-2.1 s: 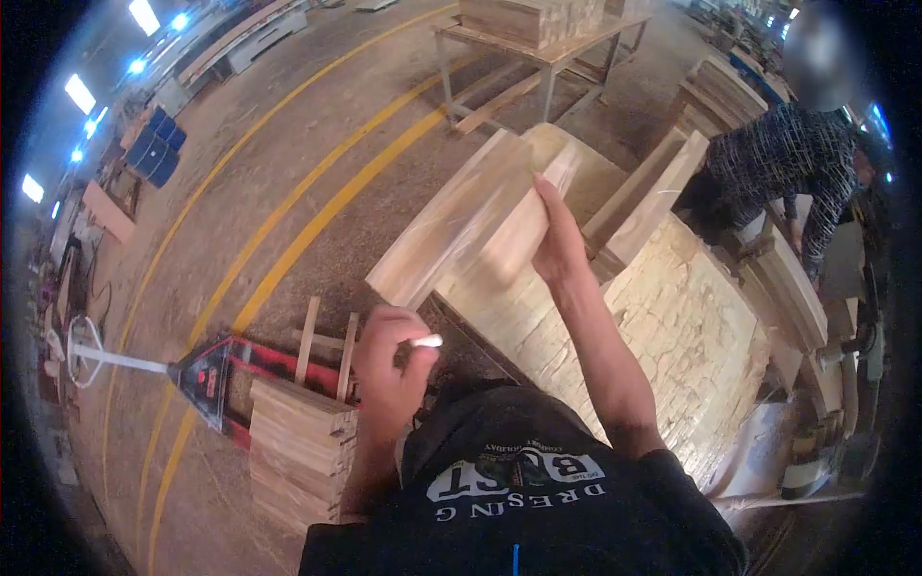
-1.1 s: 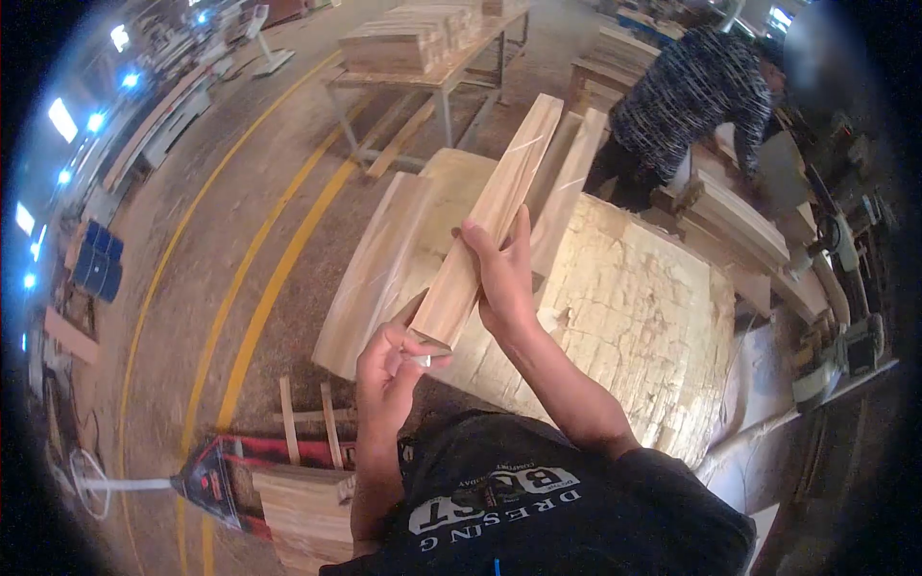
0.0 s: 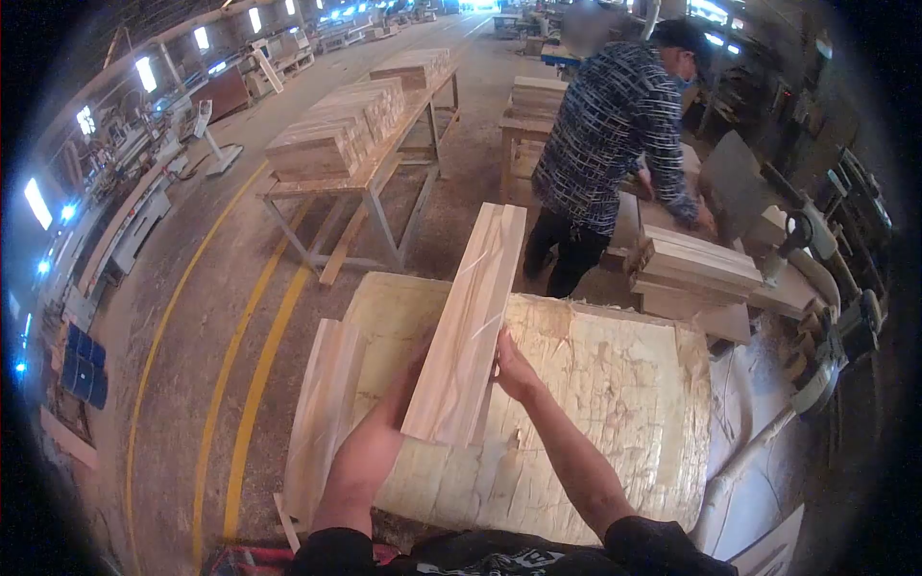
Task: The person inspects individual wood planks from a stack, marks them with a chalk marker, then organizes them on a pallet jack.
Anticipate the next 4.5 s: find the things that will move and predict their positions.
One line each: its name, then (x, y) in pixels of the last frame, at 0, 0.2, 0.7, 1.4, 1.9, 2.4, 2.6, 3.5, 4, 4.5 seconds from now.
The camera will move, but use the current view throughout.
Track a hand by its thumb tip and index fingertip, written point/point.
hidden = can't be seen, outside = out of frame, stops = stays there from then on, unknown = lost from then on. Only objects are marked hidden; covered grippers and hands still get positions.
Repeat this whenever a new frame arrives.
white chalk stick: hidden hidden hidden hidden (312, 530) (374, 533) (403, 532) (342, 525) (362, 544) (352, 530)
small stack of wood planks: (468, 320) (485, 328) (646, 380) (699, 370) (678, 398) stops
chalk-marked wood plank: hidden hidden hidden hidden (336, 443) (340, 443) (370, 462) (431, 424) (387, 475) (387, 475)
left hand: (440, 327)/(454, 331) (447, 340)/(461, 343) (604, 384)/(608, 385) (552, 426)/(552, 425) (311, 532)/(317, 530) (393, 533)/(391, 534) (406, 533)/(401, 533) (337, 523)/(339, 528) (351, 540)/(355, 539) (356, 528)/(345, 530)
right hand: (507, 328)/(493, 325) (522, 333)/(504, 327) (673, 389)/(650, 385) (706, 448)/(705, 439) (452, 501)/(446, 489) (346, 463)/(356, 454) (382, 450)/(381, 443) (440, 409)/(428, 417) (373, 479)/(375, 477) (361, 421)/(349, 425)

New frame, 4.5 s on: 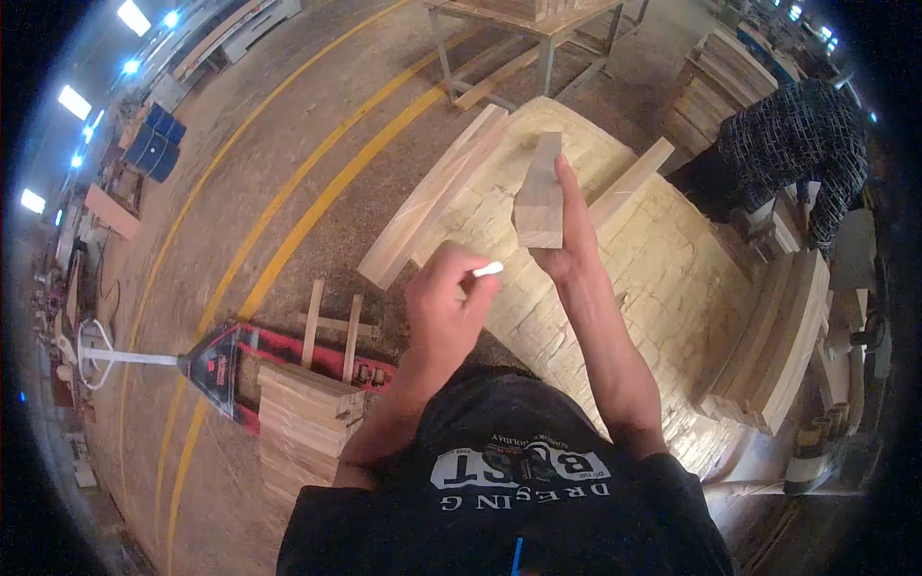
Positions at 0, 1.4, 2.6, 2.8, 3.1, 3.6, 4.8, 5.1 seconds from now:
white chalk stick: (488, 269) (391, 284) (460, 281) (462, 291) (468, 294) (426, 215) (368, 267) (374, 279)
chalk-marked wood plank: (542, 192) (619, 171) stops
chalk-marked wood plank: (444, 190) (439, 194) (522, 191) (518, 189) (502, 194) (518, 191) (639, 203) (636, 192)
left hand: (492, 271)/(483, 265) (387, 284)/(386, 288) (464, 283)/(457, 281) (465, 291)/(457, 286) (471, 296)/(464, 292) (428, 230)/(419, 239) (361, 270)/(359, 274) (368, 273)/(374, 275)
right hand: (562, 159)/(531, 167) (452, 248)/(462, 231) (556, 196)/(516, 201) (548, 189)/(513, 197) (493, 211)/(499, 205) (515, 193)/(514, 197) (622, 231)/(643, 225) (504, 236)/(519, 215)

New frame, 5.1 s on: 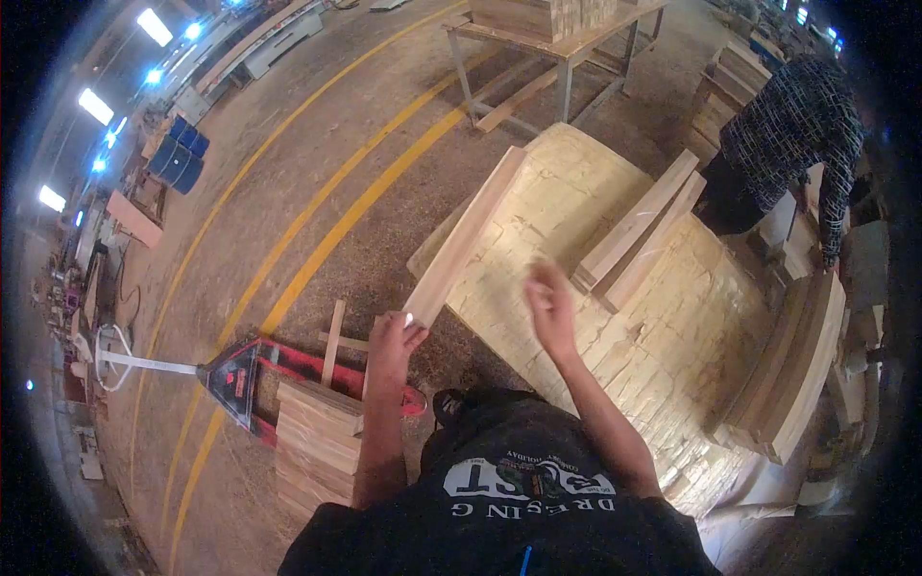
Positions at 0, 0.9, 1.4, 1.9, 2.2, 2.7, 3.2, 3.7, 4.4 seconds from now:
white chalk stick: (408, 320) (502, 339) (559, 357) (475, 320) (439, 304) hidden hidden hidden hidden
chalk-marked wood plank: (464, 235) (544, 239) (552, 246) (545, 244) (611, 232) (663, 227) stops
left hand: (403, 314)/(408, 316) (507, 343)/(497, 334) (557, 374)/(549, 370) (498, 281)/(490, 285) (430, 301)/(427, 306) (516, 331)/(513, 332) (623, 388)/(626, 380) (412, 415)/(411, 412) (383, 457)/(383, 456)
right hand: (532, 284)/(545, 263) (561, 234)/(532, 233) (574, 250)/(550, 246) (566, 242)/(540, 241) (615, 258)/(599, 252) (647, 248)/(657, 241) (689, 326)/(687, 311) (624, 337)/(648, 325) (615, 304)/(667, 323)

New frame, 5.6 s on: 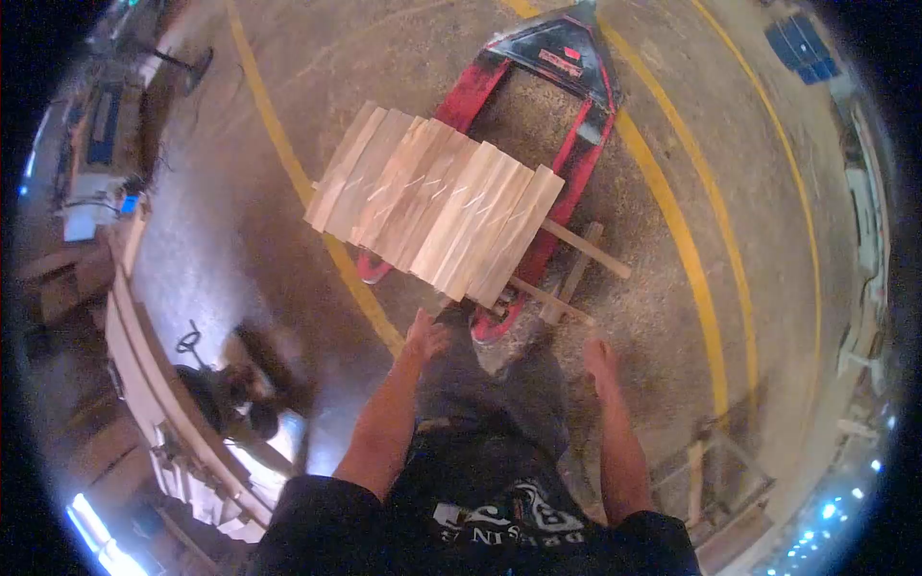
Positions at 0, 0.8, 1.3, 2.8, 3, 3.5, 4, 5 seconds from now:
large stack of wood planks: (501, 233) (500, 227) (500, 231) (498, 426) (495, 483) hidden hidden outside
left hand: (424, 310)/(437, 318) (447, 289)/(461, 283) unknown
right hand: (593, 339)/(590, 338) (531, 160)/(535, 170) (523, 156)/(523, 168) (590, 500)/(578, 484) (570, 548)/(561, 530) unknown

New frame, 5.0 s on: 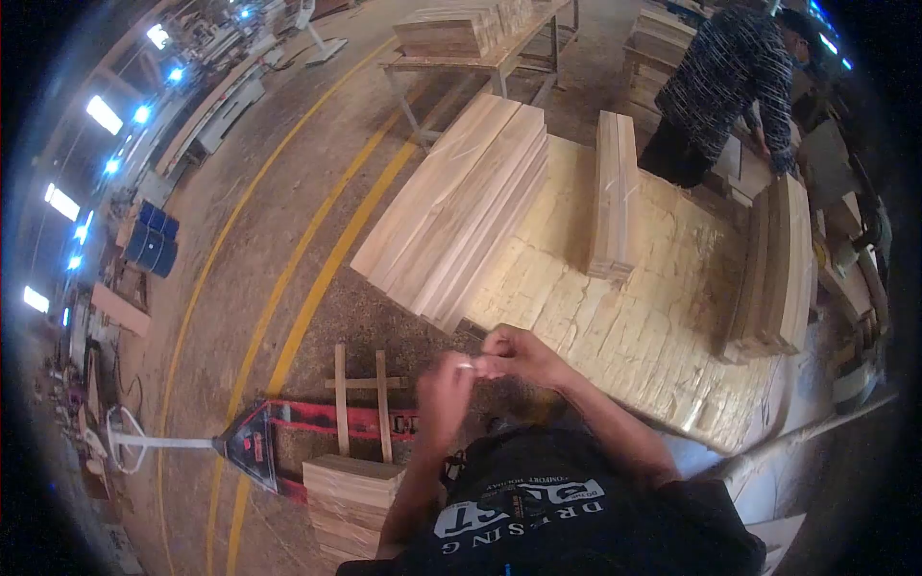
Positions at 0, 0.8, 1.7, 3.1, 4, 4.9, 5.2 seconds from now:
white chalk stick: (465, 366) (483, 335) (582, 292) (491, 329) (567, 294) (465, 333) (442, 340)
chalk-marked wood plank: (483, 202) (561, 235) (576, 229) (627, 183) (627, 183) hidden hidden
chalk-marked wood plank: hidden (489, 214) (489, 214) (504, 200) (561, 220) (623, 164) (631, 169)
left hand: (462, 365)/(459, 357) (482, 340)/(482, 332) (579, 301)/(569, 296) (479, 333)/(479, 333) (565, 307)/(560, 296) (466, 334)/(458, 339) (441, 344)/(440, 346)
right hand: (486, 359)/(481, 350) (568, 255)/(544, 259) (590, 211)/(566, 225) (500, 242)/(520, 226) (583, 217)/(555, 216) (606, 212)/(619, 198) (627, 213)/(638, 199)

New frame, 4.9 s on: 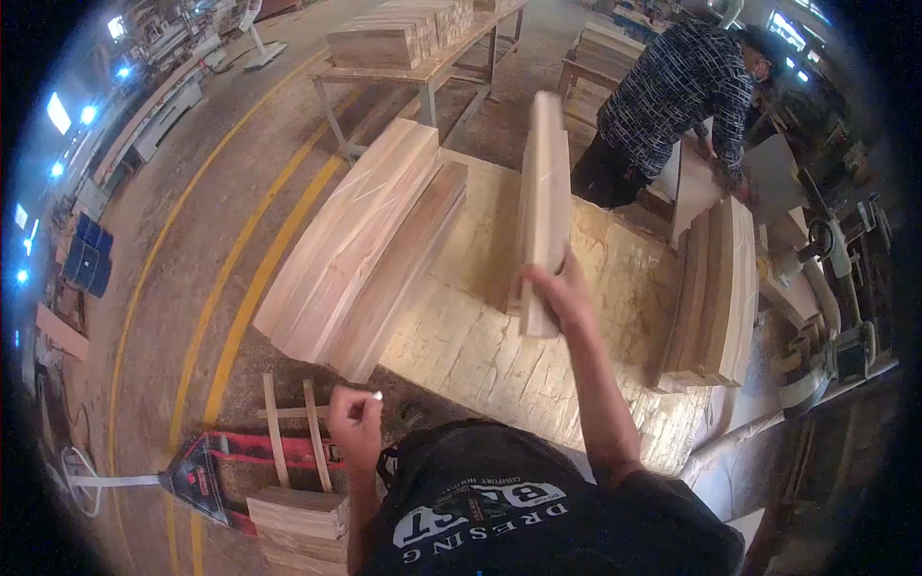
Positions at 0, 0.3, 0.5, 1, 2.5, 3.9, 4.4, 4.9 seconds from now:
white chalk stick: (376, 396) (356, 398) (350, 384) (434, 403) (370, 344) (373, 396) (397, 426) (424, 373)
chalk-marked wood plank: (546, 216) (556, 213) (534, 201) stops
chalk-marked wood plank: (403, 269) (403, 269) (403, 269) (471, 272) (481, 260) (538, 204) stops
chalk-marked wood plank: hidden hidden hidden (368, 266) (368, 266) (376, 277) (401, 314) (440, 293)
left hand: (377, 398)/(369, 403) (355, 402)/(354, 404) (344, 386)/(344, 380) (428, 400)/(426, 399) (366, 344)/(362, 347) (362, 398)/(364, 396) (389, 420)/(390, 421) (431, 379)/(421, 372)
right hand: (526, 263)/(542, 241) (552, 256)/(565, 237) (514, 257)/(552, 215) (477, 279)/(446, 287) (492, 272)/(473, 286) (396, 305)/(378, 280) (433, 334)/(438, 301) (474, 260)/(452, 275)

